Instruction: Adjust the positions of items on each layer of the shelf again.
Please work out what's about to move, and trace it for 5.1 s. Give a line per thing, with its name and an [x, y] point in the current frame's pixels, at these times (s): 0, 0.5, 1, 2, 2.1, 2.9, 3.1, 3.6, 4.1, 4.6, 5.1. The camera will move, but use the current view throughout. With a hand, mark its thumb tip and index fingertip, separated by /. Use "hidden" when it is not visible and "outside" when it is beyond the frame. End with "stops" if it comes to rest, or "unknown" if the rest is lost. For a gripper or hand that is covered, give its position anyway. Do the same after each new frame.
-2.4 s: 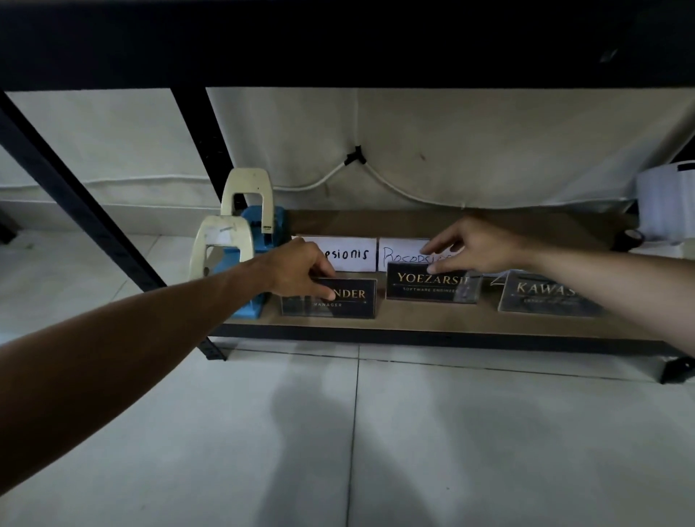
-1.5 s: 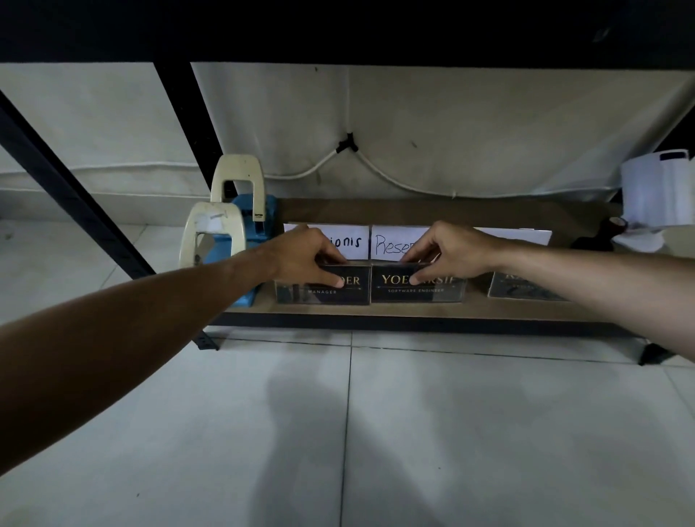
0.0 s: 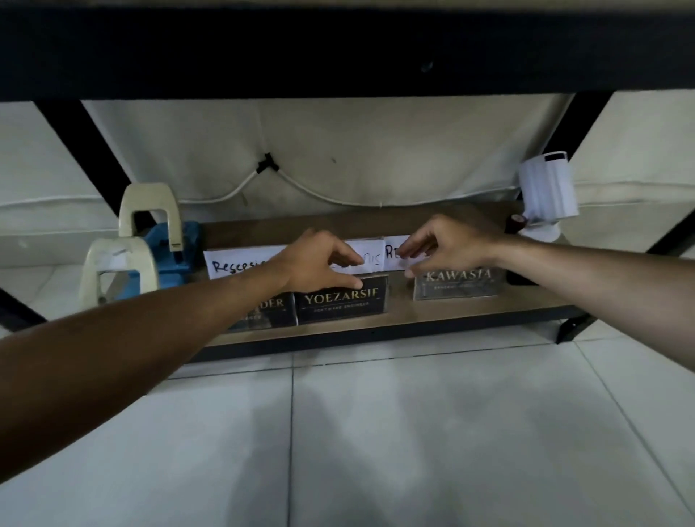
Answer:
dark KAWASIA nameplate: [457, 281] [450, 282] [434, 289] [435, 292] stops
white Resepsionis sign with thin lettering: [353, 255] [353, 255] [353, 255] [353, 255] [353, 255] [353, 255] [353, 255] [342, 258] stops
left hand: [359, 286]/[360, 259] [377, 292]/[378, 276] [379, 289]/[382, 273] [297, 297]/[299, 283] [296, 296]/[299, 283] [299, 294]/[301, 279] [296, 254]/[294, 238] [298, 247]/[295, 242] [297, 248]/[294, 242] stops
right hand: [406, 275]/[398, 254] [443, 277]/[433, 264] [417, 284]/[406, 268] [387, 286]/[385, 275] [387, 286]/[385, 274] [388, 285]/[383, 270] [392, 246]/[388, 235] [382, 246]/[383, 235] [384, 248]/[382, 240] stops

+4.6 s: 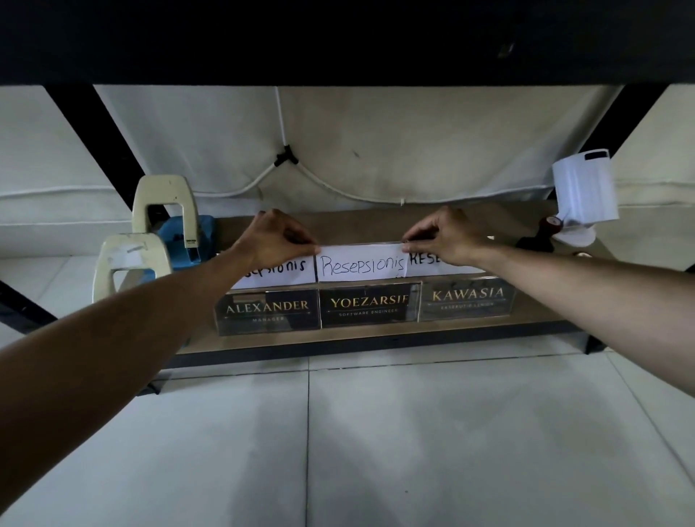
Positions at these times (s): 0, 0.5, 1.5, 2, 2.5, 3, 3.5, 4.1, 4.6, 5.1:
red-handled rubber stamp: [578, 270] [578, 270] [578, 270] [578, 270] [578, 270] [578, 270] [578, 270] [579, 275] [539, 259] [528, 264]
left hand: [318, 251]/[313, 245] [316, 253]/[313, 248] [308, 297]/[314, 285] [352, 251]/[351, 216] [512, 224]/[509, 206] [532, 244]/[528, 224] [544, 271]/[515, 240] [528, 323]/[479, 334] [515, 323]/[473, 331] [515, 322]/[473, 329]
right hand: [405, 251]/[405, 242] [403, 252]/[403, 242] [418, 293]/[415, 281] [429, 255]/[427, 233] [561, 238]/[563, 235] [596, 238]/[596, 234] [559, 232]/[566, 235] [580, 276]/[568, 263] [546, 258]/[529, 242] [534, 263]/[516, 244]

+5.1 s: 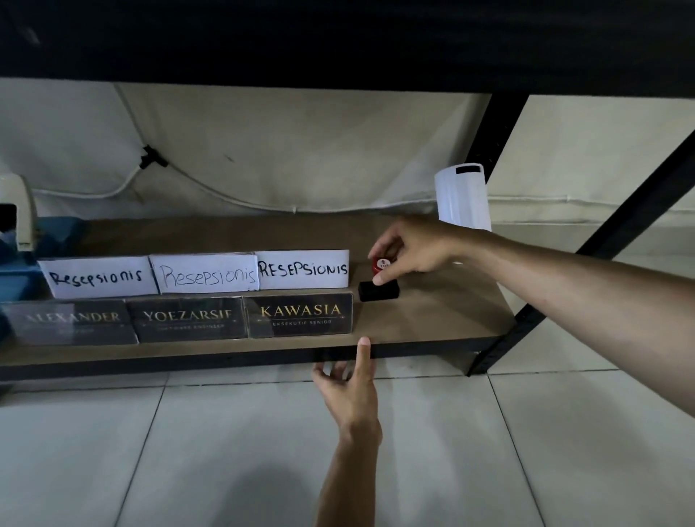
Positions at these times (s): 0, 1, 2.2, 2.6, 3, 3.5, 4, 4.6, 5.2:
red-handled rubber stamp: [380, 279] [382, 281] [384, 279] [383, 281] [385, 281] [409, 279] stops
left hand: [364, 341]/[331, 347] [365, 344]/[332, 348] [390, 274]/[388, 260] [385, 277]/[385, 261] [386, 275]/[386, 261] [435, 248]/[434, 233] [446, 231]/[430, 209] [441, 245]/[435, 236] [443, 219]/[438, 218]
right hand: [374, 279]/[369, 258] [421, 273]/[411, 259] [410, 269]/[408, 264] [406, 272]/[405, 268] [408, 272]/[405, 267] [457, 240]/[451, 228] [524, 281]/[520, 272] [487, 288]/[487, 291] [452, 200]/[478, 152]

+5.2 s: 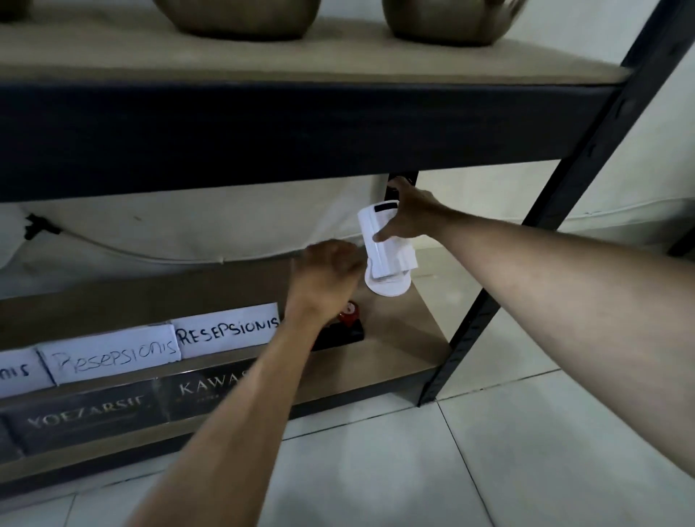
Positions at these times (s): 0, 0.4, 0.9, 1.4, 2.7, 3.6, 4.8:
white cylindrical device with round base: [388, 248] [385, 249] [399, 286] [394, 293] [398, 297] [402, 300] [417, 300]
left hand: [362, 263]/[358, 262] [354, 328]/[349, 310] [369, 359]/[362, 338] [419, 394]/[403, 335] [401, 367]/[401, 332] [402, 368]/[401, 331] [402, 368]/[393, 329]
right hand: [372, 239]/[392, 190] [363, 255]/[388, 208] [378, 295]/[405, 231] [370, 293]/[391, 235] [383, 303]/[394, 251] [383, 305]/[399, 259] [397, 278]/[415, 250]

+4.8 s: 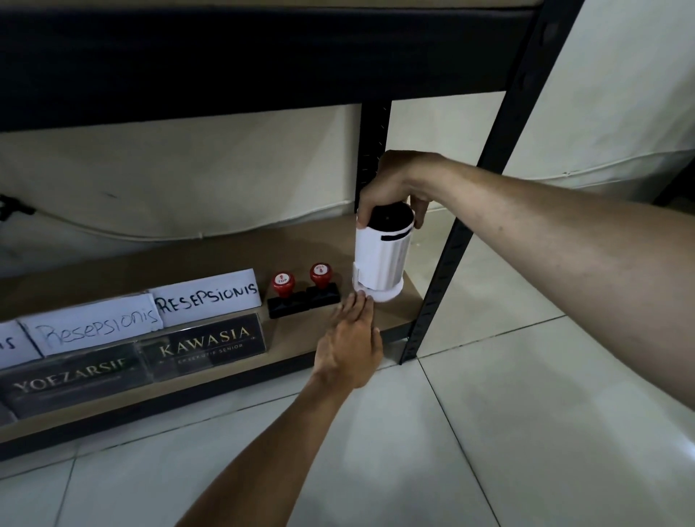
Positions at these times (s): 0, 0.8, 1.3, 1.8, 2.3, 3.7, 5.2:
red-handled rubber stamp: [286, 296] [286, 296] [286, 296] [284, 294] [283, 293] [281, 280] hidden
red-handled rubber stamp: [321, 286] [321, 286] [321, 286] [321, 286] [319, 286] [313, 274] [319, 279]
white cylindrical device with round base: [382, 252] [372, 242] stops
left hand: [377, 323]/[368, 288] [382, 320]/[366, 281] [381, 321]/[367, 284] [318, 270]/[317, 254] [285, 292]/[282, 272] [287, 278]/[273, 265] [367, 229]/[357, 215]
right hand: [363, 233]/[380, 206] [356, 216]/[378, 193] [355, 211]/[373, 190] [317, 219]/[313, 203] [316, 285]/[318, 267] [314, 271]/[310, 252] [352, 216]/[381, 192]

